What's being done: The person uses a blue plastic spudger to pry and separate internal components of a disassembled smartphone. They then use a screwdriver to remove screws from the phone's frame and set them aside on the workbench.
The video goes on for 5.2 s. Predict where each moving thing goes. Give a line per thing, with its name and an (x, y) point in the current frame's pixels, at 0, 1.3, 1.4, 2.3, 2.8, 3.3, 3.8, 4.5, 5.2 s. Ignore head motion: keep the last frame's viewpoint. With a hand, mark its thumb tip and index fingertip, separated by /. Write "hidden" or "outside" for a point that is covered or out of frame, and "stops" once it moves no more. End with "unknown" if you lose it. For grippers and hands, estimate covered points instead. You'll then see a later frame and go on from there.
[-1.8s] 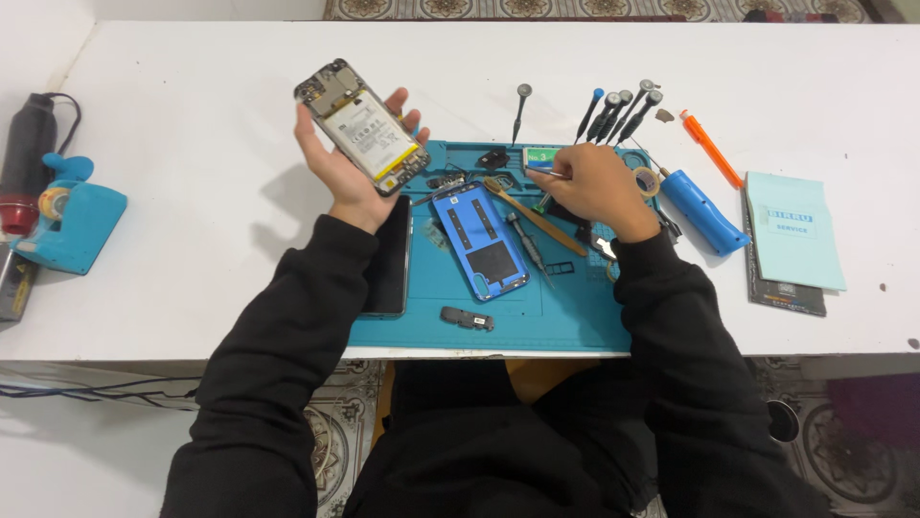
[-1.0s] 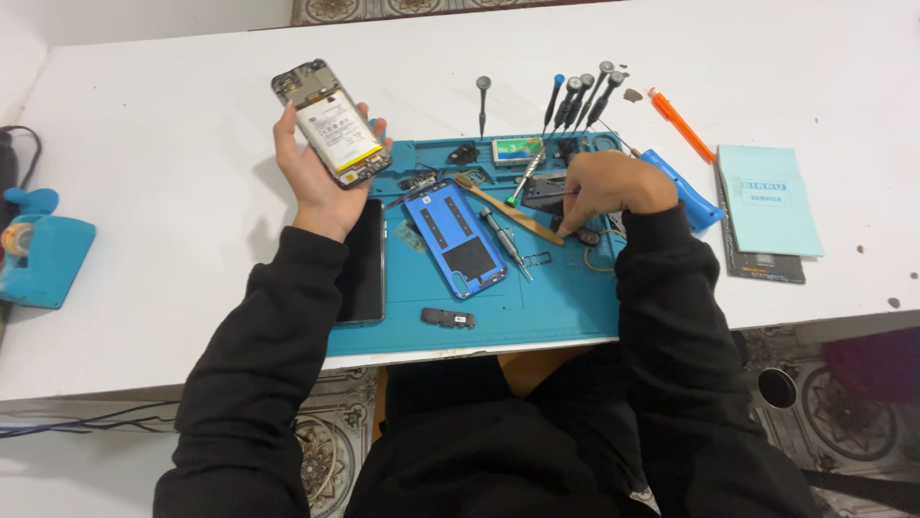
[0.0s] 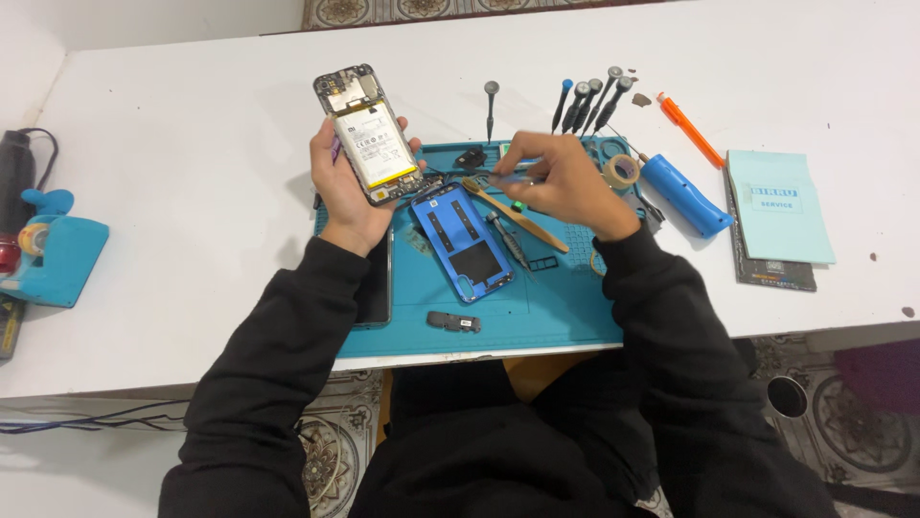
opened smartphone with exposed battery: (368, 134) (371, 136) (371, 140) (411, 140) (441, 152) (436, 151) (432, 146) (425, 138) (431, 129)
blue plastic spudger: (515, 176) hidden hidden hidden hidden (494, 210) (484, 208) (504, 167) (515, 156)
small black speaker module: (454, 322) (454, 322) (454, 322) (461, 177) (451, 196) (447, 202) (450, 203) (459, 195) (479, 186)
left hand: (323, 119)/(383, 105) (321, 123)/(386, 108) (321, 125)/(387, 109) (361, 124)/(436, 119) (406, 152)/(466, 145) (418, 168)/(460, 139) (445, 198)/(457, 139) (450, 203)/(447, 120) (469, 198)/(460, 152)
right hand: (500, 186)/(509, 179) (494, 238)/(507, 203) (472, 299)/(472, 263) (473, 178)/(469, 179) (470, 203)/(461, 183) (465, 217)/(453, 187) (477, 213)/(455, 195) (480, 177)/(487, 204) (493, 162)/(499, 184)

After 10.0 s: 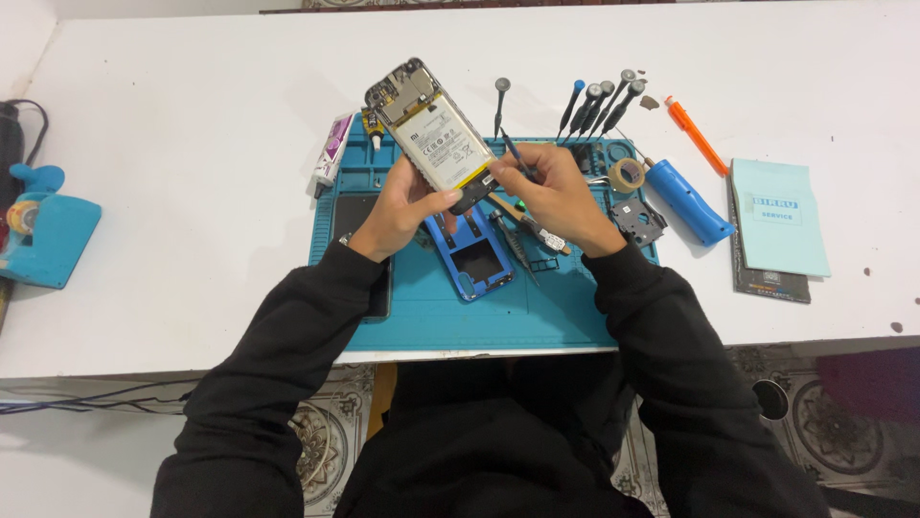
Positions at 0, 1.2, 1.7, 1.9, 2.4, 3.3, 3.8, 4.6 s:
opened smartphone with exposed battery: (433, 135) (441, 130) (426, 147) (420, 144) (428, 159) (428, 160) (430, 168) (393, 147)
blue plastic spudger: (517, 155) (539, 128) (518, 144) (514, 144) (522, 136) (517, 146) (513, 147) (528, 142)
small black speaker module: (476, 191) (498, 180) (488, 191) (482, 190) (494, 190) (495, 186) (495, 191) (462, 172)
left hand: (454, 193)/(453, 150) (481, 212)/(471, 157) (457, 204)/(454, 105) (454, 194)/(443, 99) (479, 208)/(459, 110) (482, 217)/(481, 192) (486, 232)/(480, 142) (439, 161)/(451, 128)
right hand: (495, 170)/(496, 188) (519, 144)/(513, 168) (505, 155)/(497, 186) (500, 156)/(504, 199) (502, 157)/(502, 179) (499, 161)/(489, 179) (501, 157)/(488, 177) (514, 147)/(522, 157)

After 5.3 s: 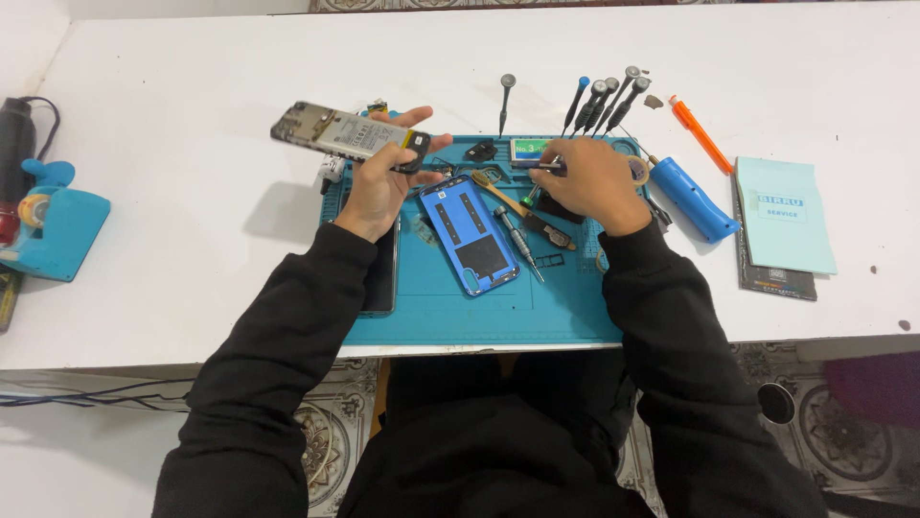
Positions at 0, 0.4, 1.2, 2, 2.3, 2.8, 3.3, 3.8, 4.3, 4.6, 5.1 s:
blue plastic spudger: (543, 167) hidden hidden (586, 190) (586, 190) (586, 190) hidden hidden hidden hidden hidden
small black speaker module: (415, 150) (406, 172) (403, 186) (395, 178) (397, 179) (397, 180) (400, 180) stops
blue phone back cover: (469, 236) (469, 236) (469, 237) (478, 256) (473, 281) stops
gray precision screwdriver: (517, 242) (517, 242) (517, 242) hidden hidden (527, 250) (508, 183) (523, 178) (499, 180) (502, 175) (507, 165)
left hand: (407, 153)/(395, 117) (377, 152)/(391, 109) (368, 141)/(413, 116) (358, 132)/(402, 115) (359, 131)/(404, 115) (355, 128)/(402, 116) (359, 125)/(409, 117) (360, 127)/(409, 118) (363, 127)/(409, 118) (362, 128)/(410, 118) (370, 132)/(414, 119)
right hand: (531, 175)/(544, 163) (500, 182)/(512, 163) (492, 226)/(504, 214) (492, 232)/(496, 225) (480, 234)/(497, 231) (502, 248)/(512, 237) (510, 180)/(515, 171) (512, 193)/(522, 174) (485, 193)/(499, 173) (488, 187)/(503, 171) (492, 172)/(507, 158)

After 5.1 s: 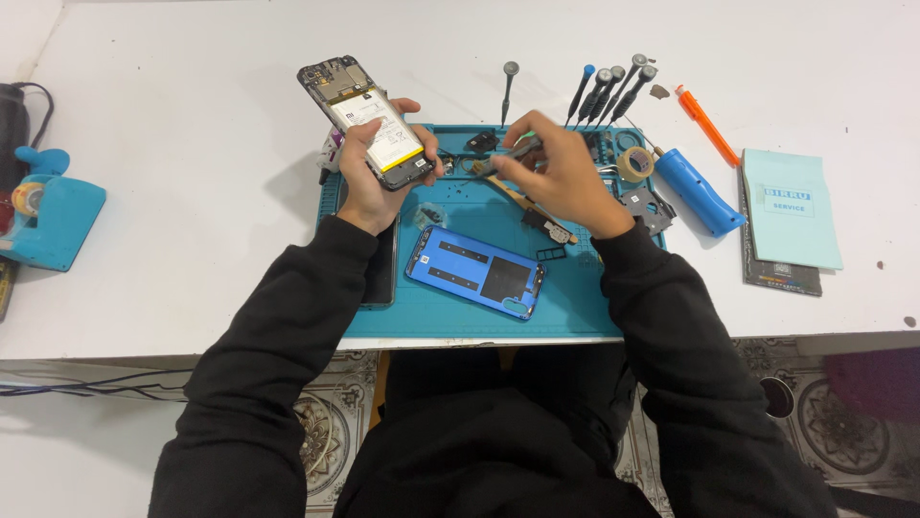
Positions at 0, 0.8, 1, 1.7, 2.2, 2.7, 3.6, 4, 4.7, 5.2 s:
opened smartphone with exposed battery: (365, 122) (392, 123) stops
small black speaker module: (407, 171) (454, 171) (456, 170) (458, 172) (457, 173) (457, 173) (445, 166) (448, 169) (445, 160) (445, 160)
gray precision screwdriver: (509, 155) (527, 124) (529, 127) (524, 133) (523, 133) (522, 134) (501, 160) stops
left hand: (370, 121)/(415, 108) (449, 180)/(445, 97) (449, 181)/(445, 98) (453, 184)/(451, 107) (453, 182)/(450, 101) (450, 184)/(448, 105) (445, 178)/(434, 110) (447, 182)/(442, 118) (445, 170)/(433, 103) (445, 170)/(435, 109)
right hand: (494, 163)/(509, 148) (538, 120)/(524, 116) (540, 118)/(526, 121) (535, 122)/(520, 126) (533, 123)/(520, 125) (529, 124)/(519, 127) (491, 155)/(500, 151) (499, 160)/(520, 176) (487, 174)/(494, 159) (479, 171)/(492, 151)

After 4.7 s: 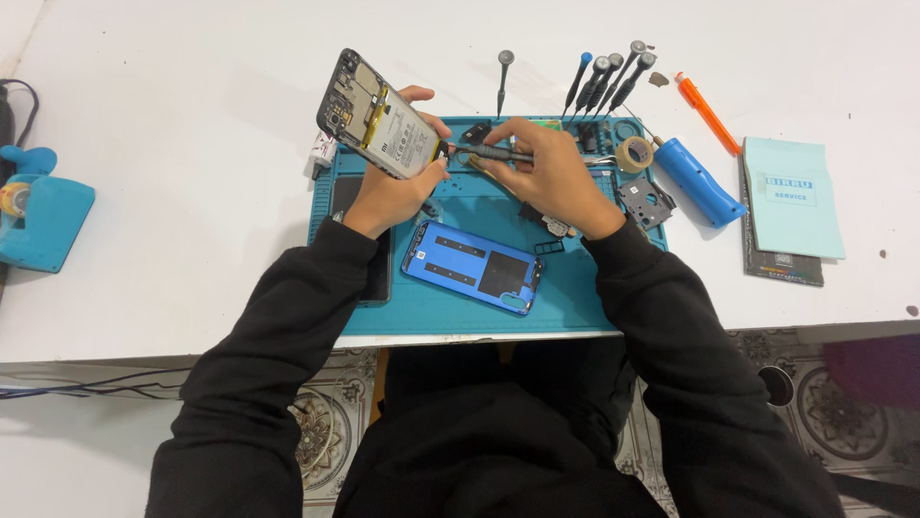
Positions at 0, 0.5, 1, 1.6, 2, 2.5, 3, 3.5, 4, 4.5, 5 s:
opened smartphone with exposed battery: (381, 118) (382, 118) (360, 96) (363, 97) (366, 97) (367, 97) (374, 99) (377, 101) (396, 117) (417, 145) (410, 137)
small black speaker module: (441, 152) (441, 152) (433, 145) (435, 149) (436, 150) (436, 151) (439, 154) (440, 154) (444, 181) (451, 192) (438, 191)
gray precision screwdriver: (496, 152) (499, 153) (484, 154) (494, 147) (494, 146) (494, 147) (492, 152) (491, 158) (501, 144) (509, 133) (488, 145)
left hand: (442, 162)/(428, 94) (442, 162)/(431, 100) (426, 133)/(409, 93) (433, 133)/(416, 90) (434, 135)/(417, 91) (434, 135)/(416, 92) (438, 140)/(423, 99) (438, 141)/(421, 100) (451, 164)/(445, 122) (425, 130)/(465, 145) (357, 115)/(458, 135)
right hand: (484, 166)/(492, 150) (476, 163)/(489, 142) (470, 170)/(480, 144) (476, 156)/(482, 139) (476, 155)/(484, 137) (479, 154)/(486, 137) (478, 163)/(487, 141) (477, 171)/(488, 148) (476, 154)/(480, 139) (494, 137)/(528, 78) (490, 161)/(497, 107)

